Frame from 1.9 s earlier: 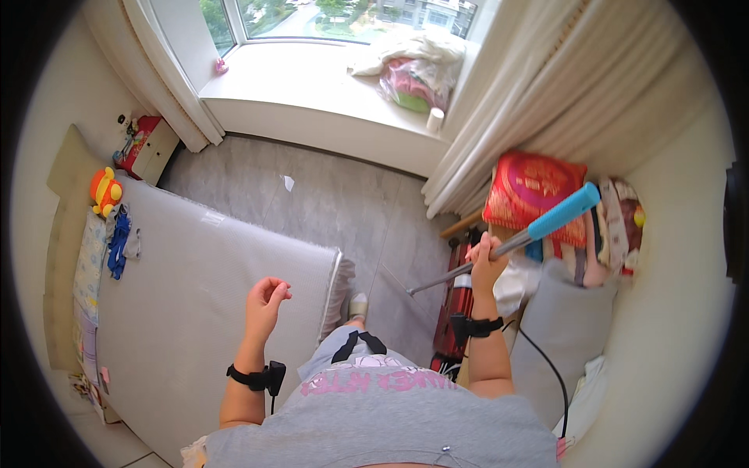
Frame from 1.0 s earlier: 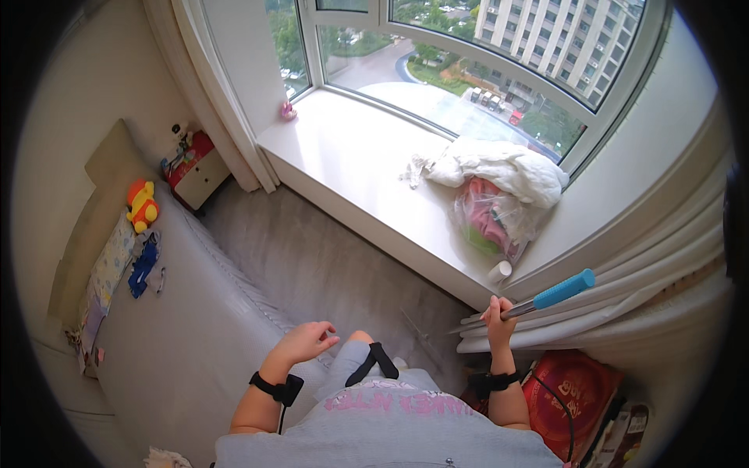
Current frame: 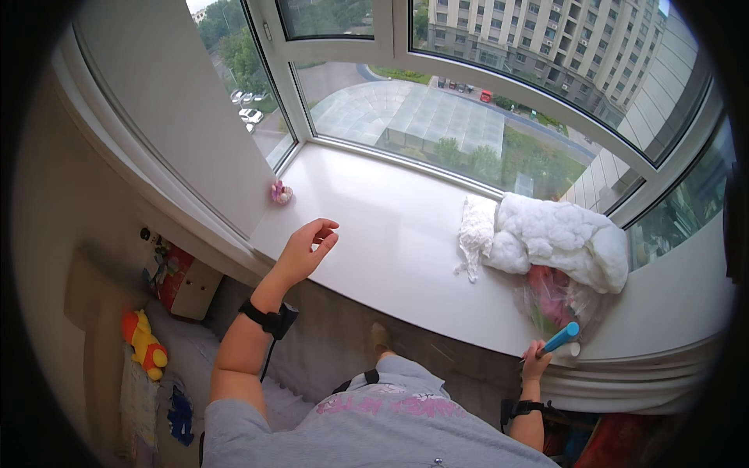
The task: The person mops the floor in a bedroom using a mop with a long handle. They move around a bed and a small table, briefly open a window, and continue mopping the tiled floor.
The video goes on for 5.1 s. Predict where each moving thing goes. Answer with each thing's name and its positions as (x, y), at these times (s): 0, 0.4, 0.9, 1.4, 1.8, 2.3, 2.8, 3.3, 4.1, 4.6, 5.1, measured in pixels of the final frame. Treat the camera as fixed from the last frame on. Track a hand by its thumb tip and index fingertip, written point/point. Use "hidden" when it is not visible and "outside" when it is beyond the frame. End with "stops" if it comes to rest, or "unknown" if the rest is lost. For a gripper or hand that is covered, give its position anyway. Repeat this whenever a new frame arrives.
long metal mop with blue grip: (542, 351) (491, 340) hidden hidden hidden (459, 373) (470, 347) (471, 338) (462, 348) (460, 340) (459, 346)
hinged window sash with white handle: (328, 18) (328, 18) outside outside outside outside outside outside outside (212, 12) (205, 18)
left hand: (334, 238)/(333, 230) (353, 74)/(345, 70) outside outside outside outside outside outside (225, 14)/(196, 4) (178, 36)/(161, 31) (163, 46)/(148, 41)
right hand: (534, 342)/(534, 354) (486, 337)/(488, 344) (452, 366)/(457, 369) (433, 381)/(438, 384) (454, 370)/(456, 374) (465, 353)/(465, 360) (465, 335)/(469, 345) (464, 336)/(469, 341) (458, 349)/(462, 352) stops

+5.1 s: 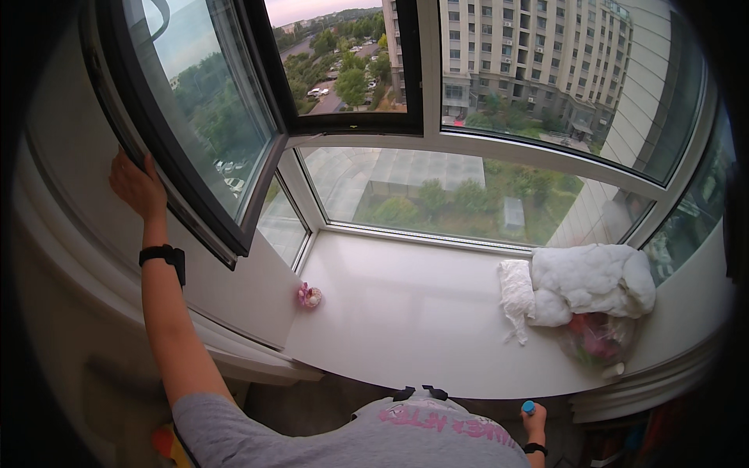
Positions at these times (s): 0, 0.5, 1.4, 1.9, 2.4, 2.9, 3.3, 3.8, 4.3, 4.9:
long metal mop with blue grip: (529, 408) (520, 413) (529, 412) (529, 428) (487, 433) (493, 415) (525, 426) (571, 441) (608, 425) (626, 465)
left hand: (145, 152)/(123, 144) (141, 153)/(121, 147) (144, 152)/(122, 144) (298, 274)/(282, 250) (467, 386)/(480, 373) (457, 413)/(469, 404) (492, 427)/(504, 417) (582, 448)/(584, 449) (632, 423)/(634, 423) unknown
right hand: (524, 411)/(529, 414) (521, 413)/(524, 415) (524, 413)/(528, 415) (526, 420)/(528, 422) (498, 426)/(503, 424) (477, 405)/(482, 402) (515, 413)/(511, 412) (556, 426)/(553, 424) (589, 417)/(586, 418) (606, 456)/(605, 456)

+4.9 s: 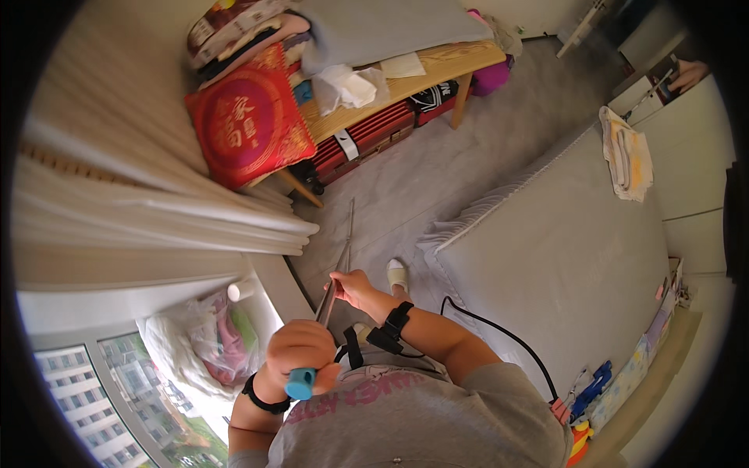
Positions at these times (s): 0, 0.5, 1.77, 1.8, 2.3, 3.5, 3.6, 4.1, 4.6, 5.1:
long metal mop with blue grip: (329, 300) (360, 180) (401, 34) (411, 33) (494, 58) (558, 104) (556, 105) (573, 98) (564, 122) (562, 116)
left hand: (338, 364)/(320, 365) (382, 184)/(365, 181) (370, 13)/(379, 27) (393, 14)/(399, 29) (538, 63)/(541, 80) (614, 62)/(616, 71) (608, 60)/(610, 68) (633, 62)/(634, 64) (626, 83)/(625, 81) (635, 80)/(633, 84)
right hand: (331, 272)/(332, 279) (356, 183)/(352, 189) (486, 68)/(483, 72) (487, 66)/(485, 70) (487, 74)/(490, 79) (537, 138)/(539, 137) (529, 139)/(530, 138) (559, 126)/(559, 122) (553, 142)/(552, 141) (548, 134)/(549, 132)

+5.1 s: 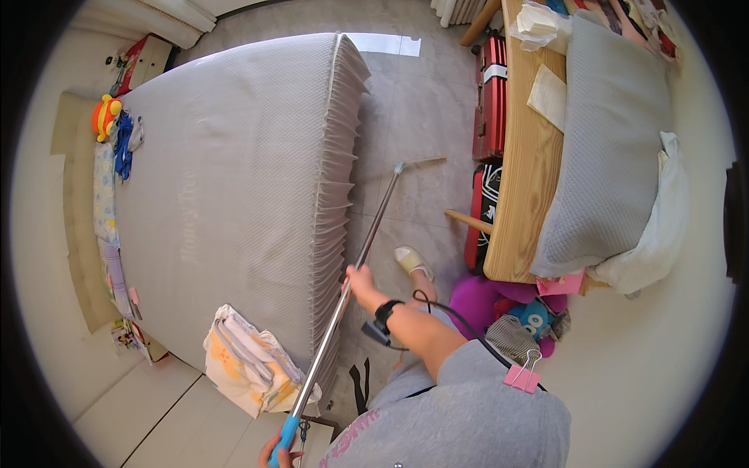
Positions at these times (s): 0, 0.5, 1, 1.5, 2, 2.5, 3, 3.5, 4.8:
long metal mop with blue grip: (348, 292) (350, 329) (358, 335) (363, 403) (384, 378) (381, 379) (362, 357) (386, 285) (398, 311)
left hand: (276, 454)/(278, 447) (288, 467)/(289, 466) (331, 461)/(321, 455) outside outside/(346, 463) outside (356, 462)/(347, 459) (400, 374)/(401, 378) (438, 369)/(441, 375)
right hand: (349, 268)/(351, 274) (343, 311)/(347, 318) (350, 311)/(352, 313) (357, 381)/(359, 382) (384, 343)/(386, 344) (379, 349)/(379, 353) (359, 328)/(361, 331) (385, 280)/(388, 283) (398, 324)/(402, 324)

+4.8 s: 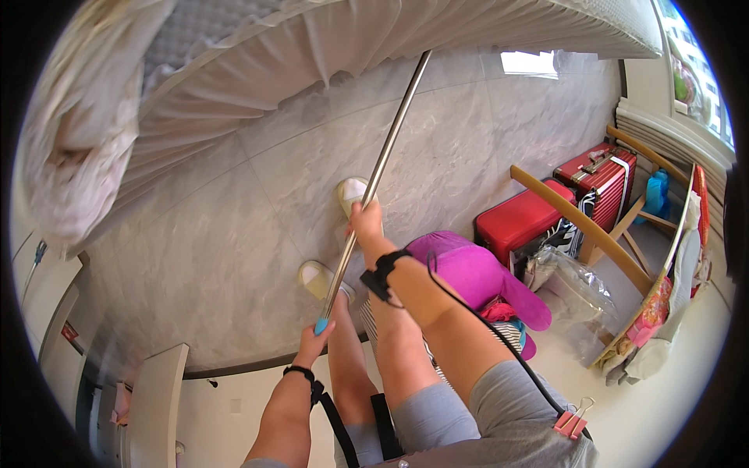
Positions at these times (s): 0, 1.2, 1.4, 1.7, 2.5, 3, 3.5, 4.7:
long metal mop with blue grip: (372, 187) (373, 266) (345, 308) (342, 334) (308, 356) (268, 361) (255, 358) (355, 417)
left hand: (333, 325)/(326, 337) (344, 462)/(336, 465) outside outside outside outside outside outside
right hand: (354, 205)/(357, 211) (348, 319)/(349, 323) (327, 389)/(334, 386) (327, 419)/(336, 411) (308, 447)/(317, 447) (270, 393)/(278, 402) (253, 375)/(263, 378) (335, 363)/(333, 361)

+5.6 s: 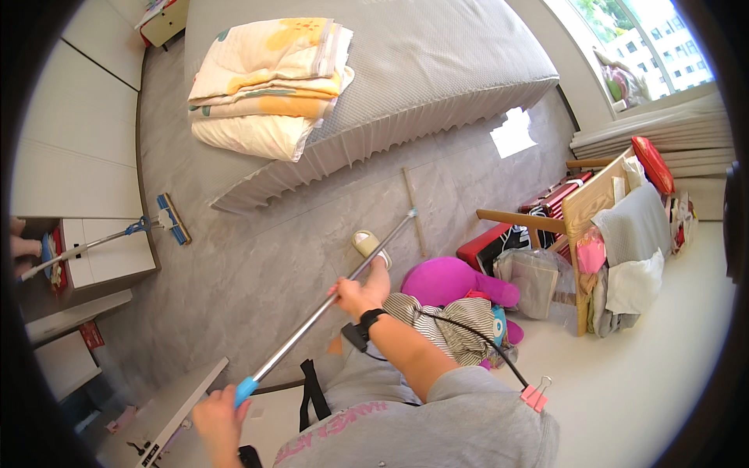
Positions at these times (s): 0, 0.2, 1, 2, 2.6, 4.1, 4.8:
long metal mop with blue grip: (339, 292) (310, 300) (286, 318) (274, 273) (261, 268) (191, 290) (241, 307)
left hand: (248, 408)/(233, 398) (224, 429)/(209, 417) (200, 446)/(191, 434) (159, 352)/(155, 337) (142, 338)/(140, 321) (75, 314)/(79, 305) (111, 315)/(111, 306)
right hand: (337, 281)/(334, 282) (305, 293)/(305, 296) (285, 308)/(284, 311) (289, 264)/(287, 266) (279, 253)/(276, 260) (199, 273)/(201, 276) (260, 287)/(255, 290)

